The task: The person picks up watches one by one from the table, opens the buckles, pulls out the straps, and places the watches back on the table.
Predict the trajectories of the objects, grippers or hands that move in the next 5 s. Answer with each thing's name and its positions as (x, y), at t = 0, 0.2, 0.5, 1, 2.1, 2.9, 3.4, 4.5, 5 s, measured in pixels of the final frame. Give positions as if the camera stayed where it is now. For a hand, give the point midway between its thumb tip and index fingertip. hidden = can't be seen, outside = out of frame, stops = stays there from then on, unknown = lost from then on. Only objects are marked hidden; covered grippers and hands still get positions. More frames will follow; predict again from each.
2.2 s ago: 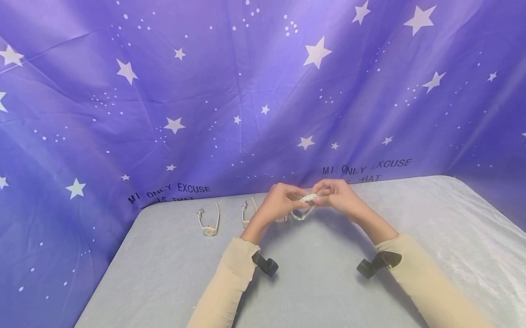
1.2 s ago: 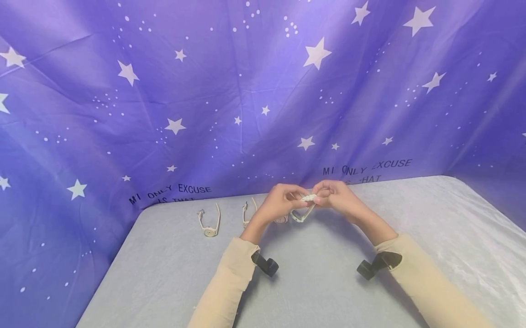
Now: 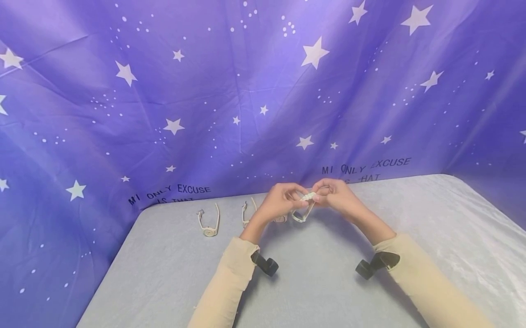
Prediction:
right hand: (317, 198) (317, 199) (317, 197) (315, 193) (314, 194) (313, 193) (313, 195) (317, 192) (316, 187)

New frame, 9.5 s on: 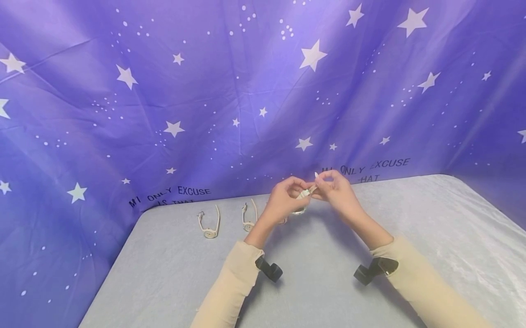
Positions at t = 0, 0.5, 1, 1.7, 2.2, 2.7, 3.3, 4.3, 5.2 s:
left hand: (313, 195) (315, 190) (316, 190) (312, 193) (315, 190) (315, 193) (308, 191) (308, 183) (305, 185)
right hand: (322, 181) (319, 180) (318, 181) (317, 182) (317, 181) (317, 183) (319, 180) (310, 186) (310, 188)

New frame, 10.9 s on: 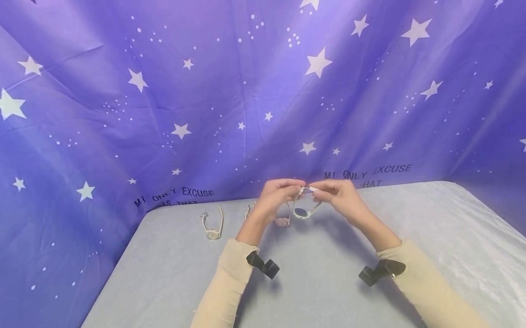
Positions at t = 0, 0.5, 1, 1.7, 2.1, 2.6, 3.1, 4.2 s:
pale mint wristwatch: (304, 207) (304, 205) (310, 204) (314, 202) (319, 204) (318, 206) (314, 209) (312, 217)
left hand: (307, 187) (307, 185) (309, 184) (310, 179) (313, 181) (313, 184) (307, 188) (301, 196)
right hand: (316, 191) (321, 185) (325, 181) (329, 174) (333, 172) (329, 177) (322, 183) (316, 196)

